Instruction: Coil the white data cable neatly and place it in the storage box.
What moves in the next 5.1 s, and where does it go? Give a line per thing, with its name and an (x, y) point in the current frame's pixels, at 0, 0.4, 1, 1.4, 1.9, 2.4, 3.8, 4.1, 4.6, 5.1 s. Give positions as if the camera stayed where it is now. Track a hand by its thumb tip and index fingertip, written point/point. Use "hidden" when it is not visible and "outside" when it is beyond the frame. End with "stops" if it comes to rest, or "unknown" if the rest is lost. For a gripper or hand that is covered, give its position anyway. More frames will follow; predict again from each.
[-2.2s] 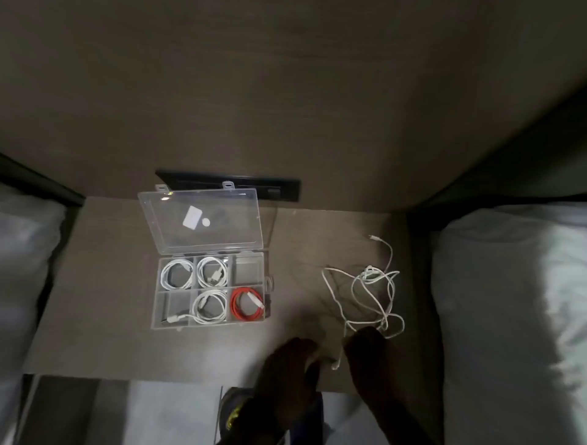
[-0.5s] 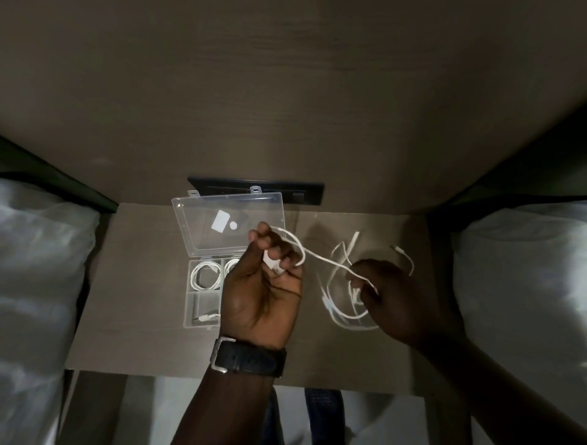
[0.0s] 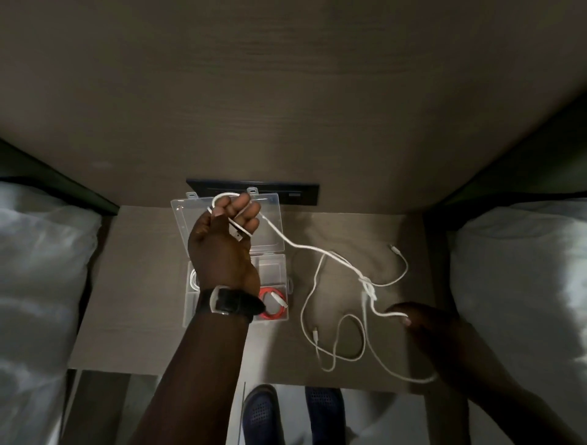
white data cable: (335, 259) (334, 288) (376, 255) (315, 266) (350, 262) (300, 238) (267, 318) (250, 318) (262, 269) (265, 271)
left hand: (223, 209)/(235, 198) (224, 195)/(222, 182) (326, 275)/(319, 308) (263, 215)/(273, 208) (335, 262)/(344, 291) (303, 243)/(311, 247) (261, 299)/(273, 315) (242, 292)/(241, 288) (254, 261)/(257, 260) (255, 269)/(261, 263)

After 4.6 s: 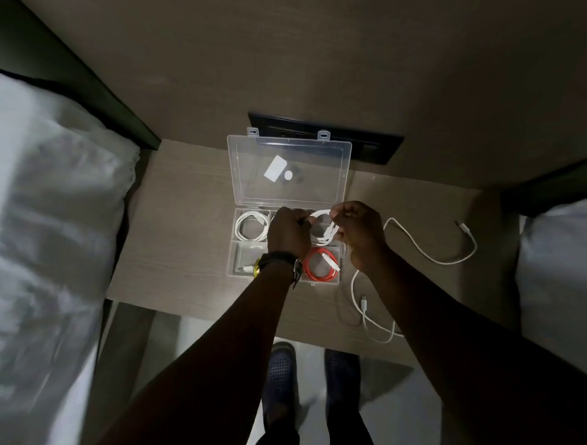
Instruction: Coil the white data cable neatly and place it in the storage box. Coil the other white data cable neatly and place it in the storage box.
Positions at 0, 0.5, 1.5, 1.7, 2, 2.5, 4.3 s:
white data cable: (322, 228) (324, 229) (322, 230) (322, 230) (320, 232) (320, 232) (341, 236)
thin white data cable: (392, 221) (392, 221) (392, 221) (392, 221) (392, 221) (392, 221) (431, 228)
left hand: (308, 218)/(310, 217) (308, 227)/(314, 221) (315, 239)/(311, 226) (315, 237)/(311, 224) (301, 244)/(309, 225) (307, 247)/(312, 232) (415, 231)/(417, 200)
right hand: (332, 216)/(330, 214) (336, 219)/(335, 219) (332, 238)/(331, 228) (334, 237)/(332, 227) (329, 240)/(333, 228) (331, 238)/(334, 227) (450, 236)/(453, 238)

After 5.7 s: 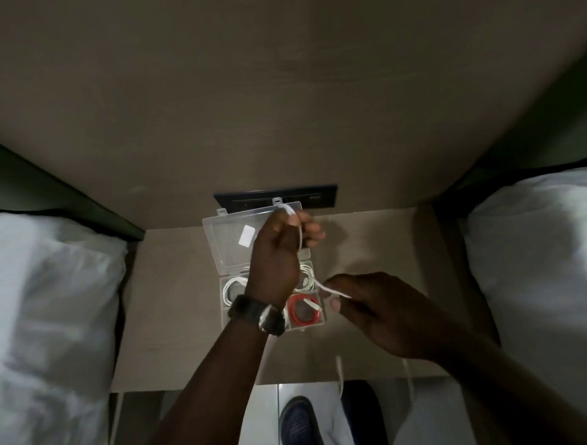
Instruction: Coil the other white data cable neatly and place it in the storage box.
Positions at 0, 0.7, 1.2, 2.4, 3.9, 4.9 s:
thin white data cable: (321, 285) (318, 313) (302, 295) (290, 313) (254, 324) (238, 322)
left hand: (297, 219)/(313, 225) (310, 269)/(325, 284) (270, 273)/(293, 263) (271, 289)/(289, 292) (250, 319)/(255, 317) (231, 346)/(217, 308)
right hand: (329, 298)/(316, 289) (333, 333)/(318, 321) (326, 338)/(327, 358) (291, 340)/(300, 329) (260, 322)/(253, 321) (240, 313)/(248, 315)

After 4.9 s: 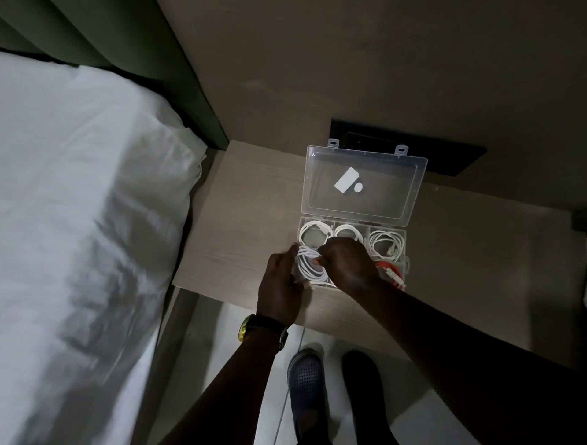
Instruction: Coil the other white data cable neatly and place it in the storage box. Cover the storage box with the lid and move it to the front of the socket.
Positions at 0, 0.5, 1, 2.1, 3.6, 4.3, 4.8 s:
thin white data cable: (311, 265) (308, 266) (312, 267) (311, 274) (322, 257) stops
left hand: (300, 286)/(297, 244) (304, 284)/(305, 252) (302, 281)/(303, 251) (305, 283)/(308, 255) (314, 285)/(324, 258) (321, 285)/(322, 258) (322, 271)/(324, 246)
right hand: (319, 257)/(325, 261) (326, 266)/(330, 278) (326, 263)/(324, 268) (316, 290)/(314, 261) (384, 296)/(385, 268) (379, 294)/(384, 269) (380, 283)/(387, 256)

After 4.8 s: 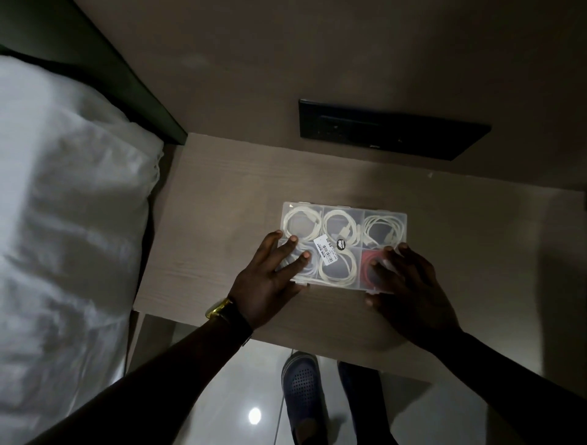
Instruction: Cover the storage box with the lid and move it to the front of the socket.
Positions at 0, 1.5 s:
clear plastic storage box with hinged lid: (342, 248) (364, 193)
left hand: (304, 283)/(305, 254) (334, 228)/(333, 194)
right hand: (371, 291)/(378, 259) (391, 237)/(398, 203)

